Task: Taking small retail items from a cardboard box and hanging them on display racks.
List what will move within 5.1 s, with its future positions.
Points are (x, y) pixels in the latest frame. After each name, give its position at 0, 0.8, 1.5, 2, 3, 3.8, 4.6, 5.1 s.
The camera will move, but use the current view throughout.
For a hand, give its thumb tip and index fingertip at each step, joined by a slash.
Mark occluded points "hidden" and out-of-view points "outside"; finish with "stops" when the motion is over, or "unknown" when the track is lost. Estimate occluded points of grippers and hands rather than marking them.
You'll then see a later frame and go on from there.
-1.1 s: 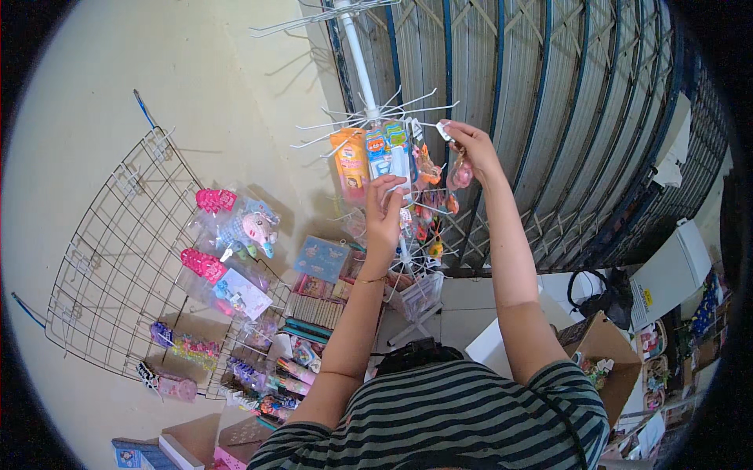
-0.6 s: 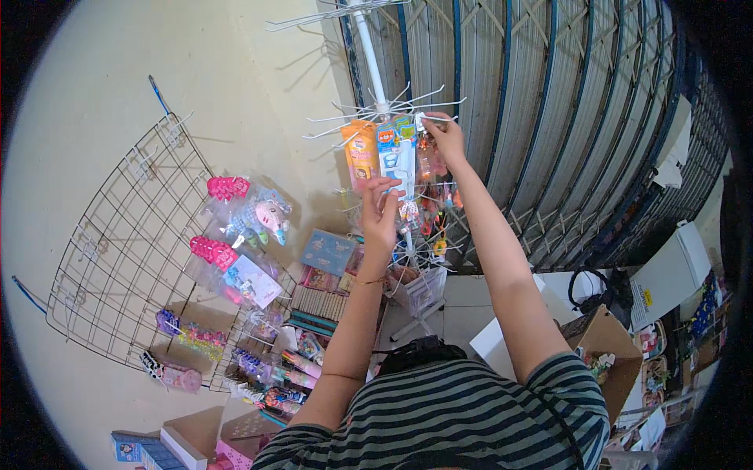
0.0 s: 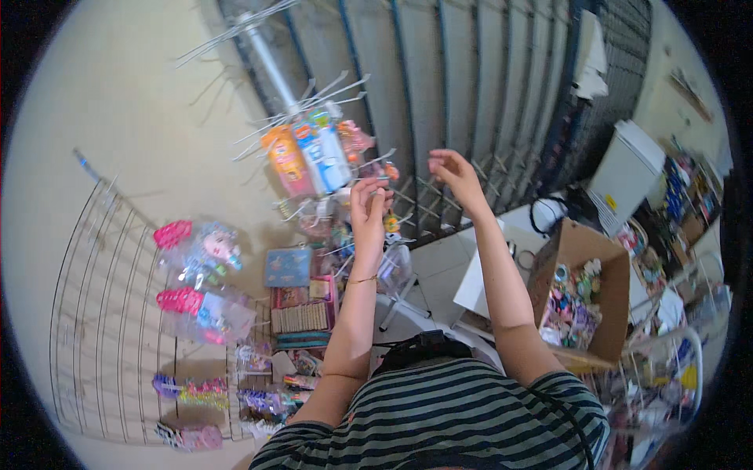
green keychain with white tag: hidden (592, 278) (578, 275) (586, 279) (596, 248) (451, 218) (391, 144) (385, 131)
green keychain with white tag: hidden (587, 277) (565, 274) (571, 280) (577, 251) (420, 229) (353, 212) (357, 199)
left hand: (381, 191)/(377, 180) (575, 261)/(575, 256) (566, 274)/(563, 266) (574, 273)/(572, 271) (571, 234)/(568, 230) (403, 202)/(401, 199) (337, 190)/(334, 187) (340, 183)/(335, 179)
right hand: (435, 165)/(433, 154) (587, 293)/(588, 287) (582, 285)/(585, 275) (591, 277)/(591, 273) (607, 240)/(607, 234) (453, 193)/(450, 182) (383, 117)/(377, 108) (372, 103)/(366, 96)

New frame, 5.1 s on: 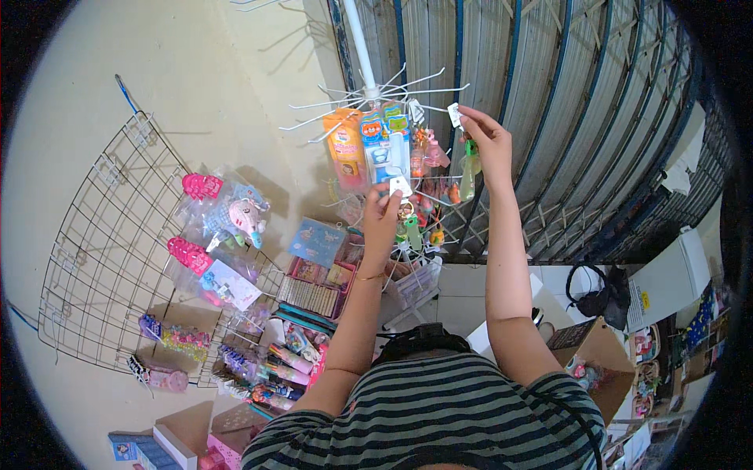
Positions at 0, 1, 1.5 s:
green keychain with white tag: (468, 159) (428, 136) hidden
green keychain with white tag: (409, 222) (438, 193) (471, 157)
left hand: (398, 194)/(395, 187) (428, 167)/(424, 160) (456, 117)/(453, 122)
right hand: (464, 122)/(461, 110) (440, 158)/(436, 155) (467, 115)/(464, 107)

